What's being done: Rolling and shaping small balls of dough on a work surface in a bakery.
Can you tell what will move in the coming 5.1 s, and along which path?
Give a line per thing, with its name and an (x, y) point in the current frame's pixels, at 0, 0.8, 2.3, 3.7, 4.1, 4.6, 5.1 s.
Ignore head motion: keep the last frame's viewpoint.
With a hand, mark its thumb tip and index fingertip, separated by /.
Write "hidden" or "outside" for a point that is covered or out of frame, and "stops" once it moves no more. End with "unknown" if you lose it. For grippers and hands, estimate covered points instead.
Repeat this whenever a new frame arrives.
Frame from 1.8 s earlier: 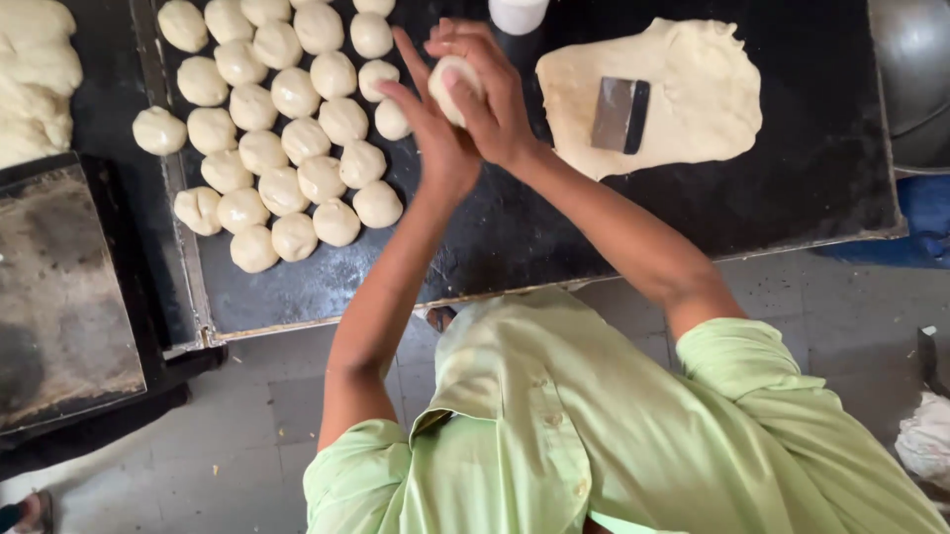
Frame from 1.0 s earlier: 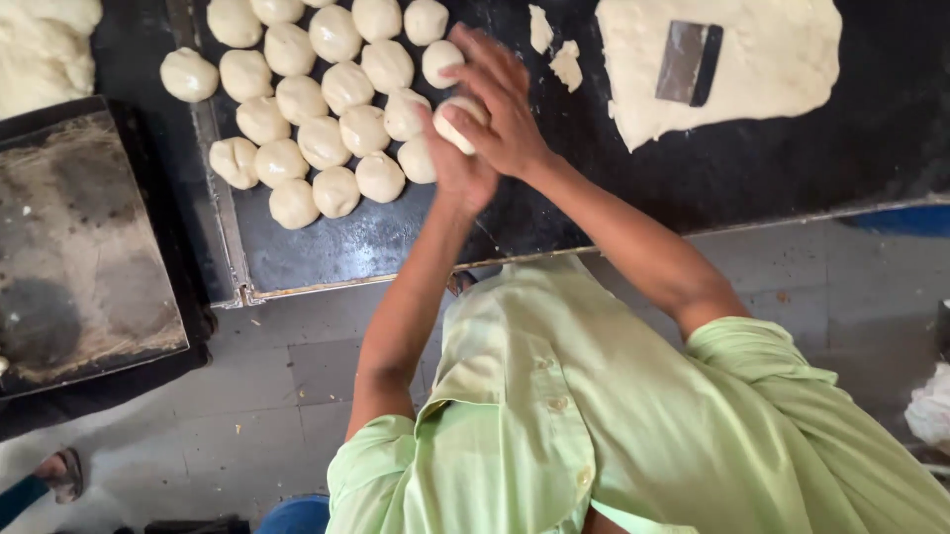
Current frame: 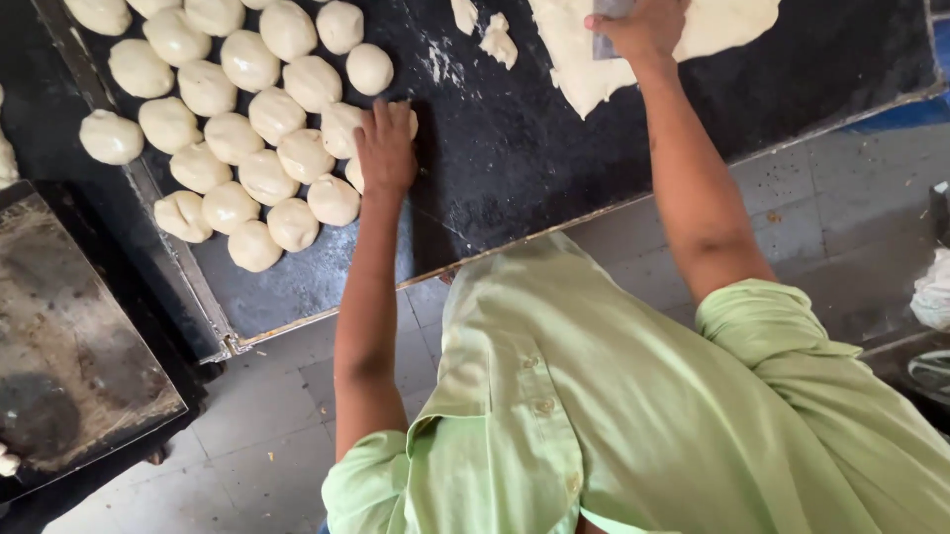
metal dough scraper with black handle: (532, 7) outside hidden outside stops
small round dough ball: (404, 122) (393, 49) (370, 92) stops
flat strip of dough: hidden hidden (558, 59) (527, 65) (468, 148) (497, 57) (472, 87)
left hand: (411, 142)/(399, 101) (419, 126)/(408, 71) (478, 166)/(463, 139) (465, 4)/(448, 1) (476, 83)/(453, 65) (488, 88)/(457, 67) (468, 113)/(435, 98)

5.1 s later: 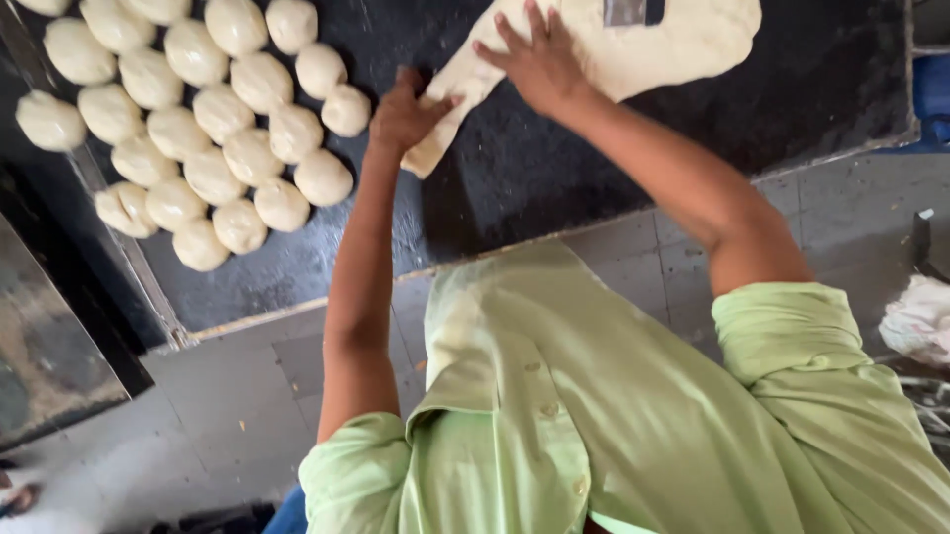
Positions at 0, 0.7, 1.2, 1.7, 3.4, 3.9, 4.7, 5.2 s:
metal dough scraper with black handle: (632, 12) (632, 12) (632, 12) hidden hidden (714, 67) stops
small dough ball: hidden hidden hidden hidden (385, 163) (437, 125) (473, 108) (484, 102)
flat strip of dough: (463, 82) (498, 80) (513, 86) (471, 113) (527, 120) stops
torn scrap of dough: hidden hidden hidden hidden hidden (488, 139) (505, 148) (517, 152)
left hand: (457, 109)/(424, 89) (437, 150)/(424, 124) (420, 185)/(403, 166) (424, 191)/(394, 165) (361, 176)/(362, 153) (433, 131)/(422, 108) (469, 103)/(472, 88) (498, 130)/(489, 81)
right hand: (523, 68)/(475, 41) (513, 113)/(455, 109) (495, 145)/(447, 126) (554, 44)/(561, 21) unknown

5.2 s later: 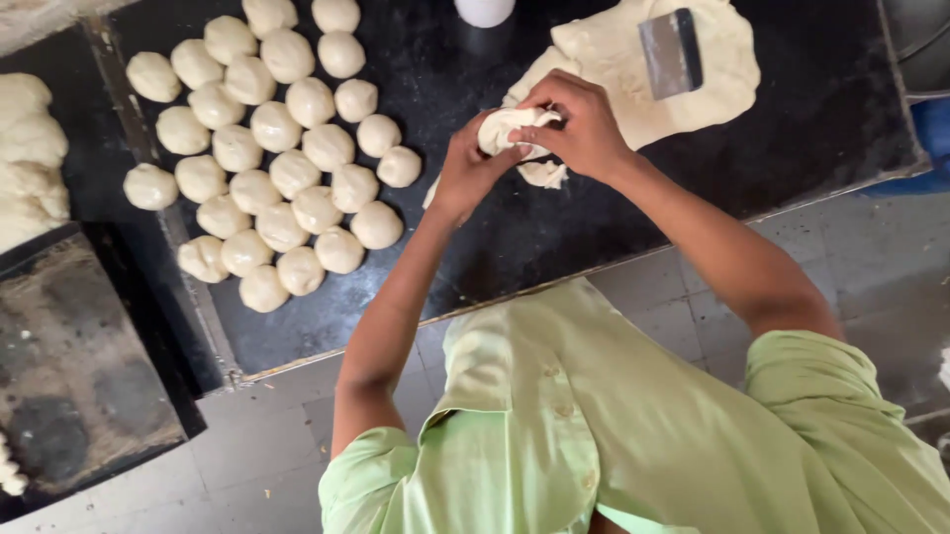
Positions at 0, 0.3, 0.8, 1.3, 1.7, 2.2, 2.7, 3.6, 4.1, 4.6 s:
small dough ball: (512, 132) (511, 110) (555, 148) (513, 99) (470, 135) (444, 92) (527, 122) (601, 173) (590, 208) (419, 108)
torn scrap of dough: (543, 174) (570, 163) (572, 219) (545, 187) stops
left hand: (526, 155)/(516, 114) (526, 128)/(520, 98) (553, 145)/(547, 123) (517, 112)/(511, 72) (482, 157)/(457, 119) (461, 108)/(444, 72) (533, 128)/(531, 88) (470, 181)/(442, 140) (505, 129)/(464, 98) (339, 142)/(388, 79)
right hand: (519, 144)/(519, 112) (570, 157)/(575, 131) (563, 217)/(565, 202) (521, 150)/(523, 116) (494, 112)/(481, 92) (486, 146)/(475, 120) (549, 136)/(546, 91) (630, 201)/(615, 167) (577, 206)/(588, 180) (388, 113)/(389, 96)

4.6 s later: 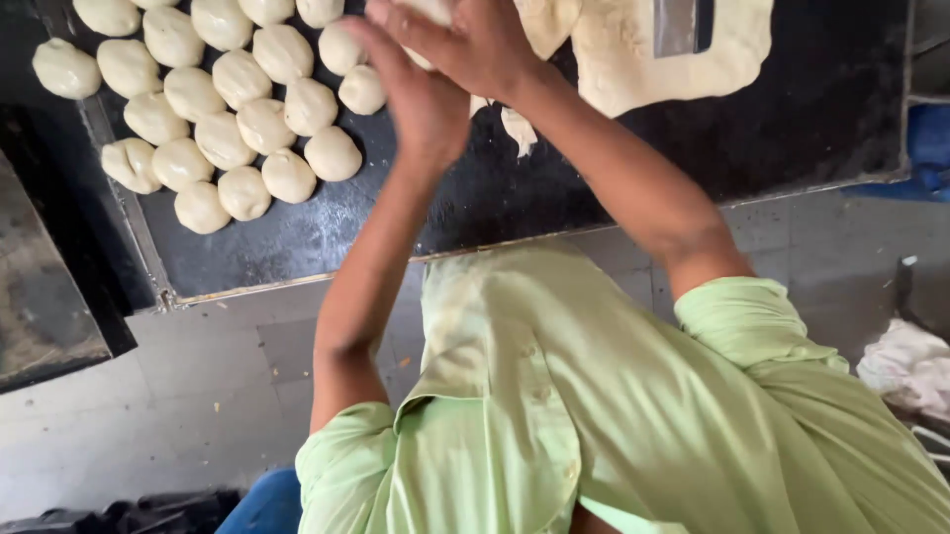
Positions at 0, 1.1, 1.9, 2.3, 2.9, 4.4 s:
small dough ball: (423, 22) (473, 109) (431, 118) stops
small dough ball: hidden hidden (519, 66) (531, 36) (506, 42) (539, 87)
torn scrap of dough: (518, 129) (518, 129) (582, 79) hidden hidden hidden
left hand: (325, 49)/outside (474, 123)/(459, 87) (494, 47)/(505, 29) (533, 52)/(537, 13) (501, 44)/(489, 11) (446, 26)/outside
right hand: (386, 23)/(389, 4) (538, 56)/(532, 42) (556, 84)/(569, 76) (558, 53)/(553, 35) (532, 95)/(534, 66) (525, 117)/(528, 47)

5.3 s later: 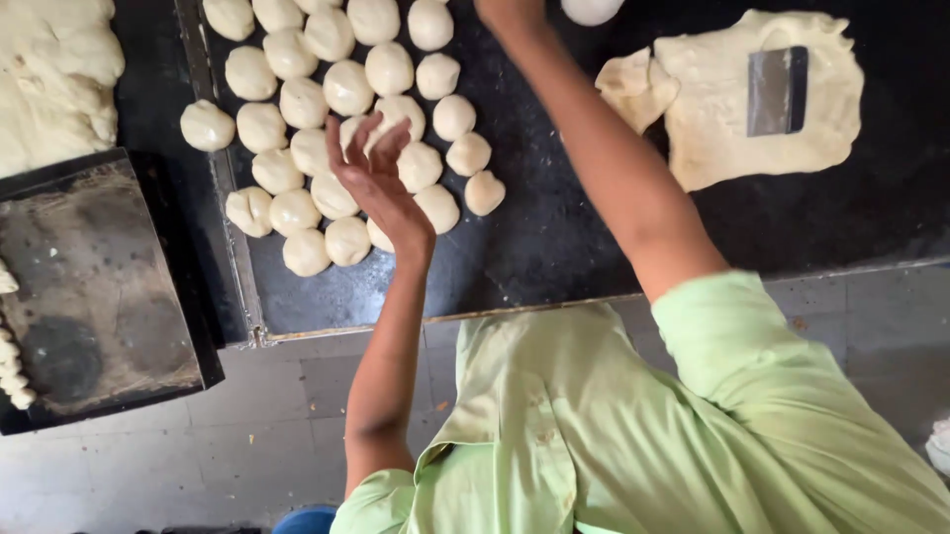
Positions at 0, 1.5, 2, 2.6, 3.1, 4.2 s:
small dough ball: hidden (577, 94) (549, 109) (643, 121) (689, 84) (636, 51)
ragged flat piece of dough: hidden outside (575, 162) hidden hidden (765, 132)
left hand: (354, 176)/(334, 126) (519, 114)/(504, 100) (515, 116)/(510, 101) (584, 150)/(557, 81) (578, 114)/(592, 67) (566, 62)/(540, 26)

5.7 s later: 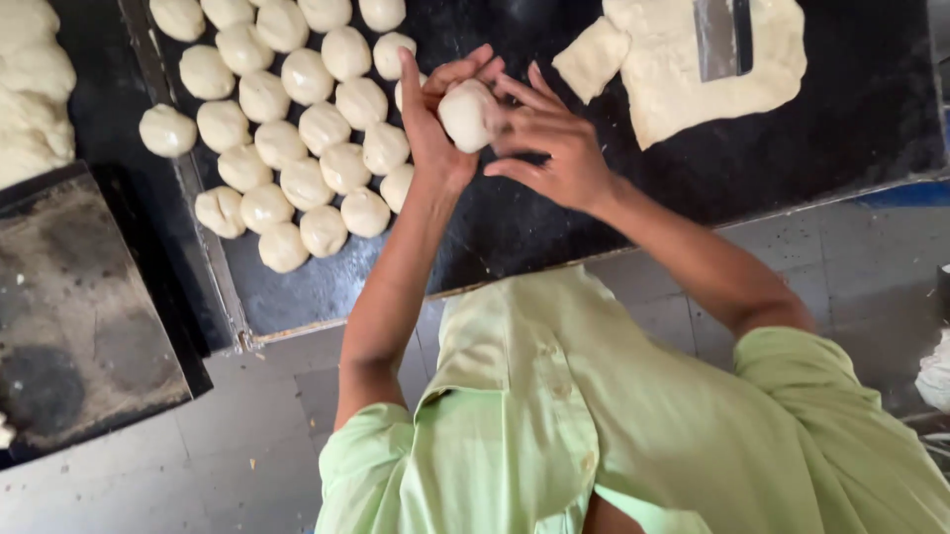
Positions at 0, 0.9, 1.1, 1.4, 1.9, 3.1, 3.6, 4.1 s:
metal dough scraper with black handle: (723, 37) (723, 37) (723, 37) (723, 37) (723, 37) (630, 108) (661, 115) (639, 106)
flat strip of dough: (591, 59) (591, 59) (591, 59) (630, 84) (620, 120) (551, 177) (509, 179) (516, 145)
small dough ball: (469, 114) (456, 45) outside (491, 7) (491, 7) (491, 7) hidden hidden
ragged flat piece of dough: (593, 114) (593, 114) (593, 114) (593, 114) (593, 114) (593, 114) (593, 114) (565, 173)
left hand: (407, 71)/(475, 56) (356, 110)/(382, 30) (357, 118)/(324, 78) (385, 165)/(371, 146) (511, 111)/(554, 127) (516, 196)/(502, 173) (481, 182)/(480, 155) (499, 145)/(501, 135)
right hand: (500, 170)/(499, 129) (410, 63)/(415, 39) outside (610, 55)/(619, 46) (556, 173)/(581, 156) (635, 88)/(639, 87) (589, 124)/(588, 95) (513, 187)/(515, 167)

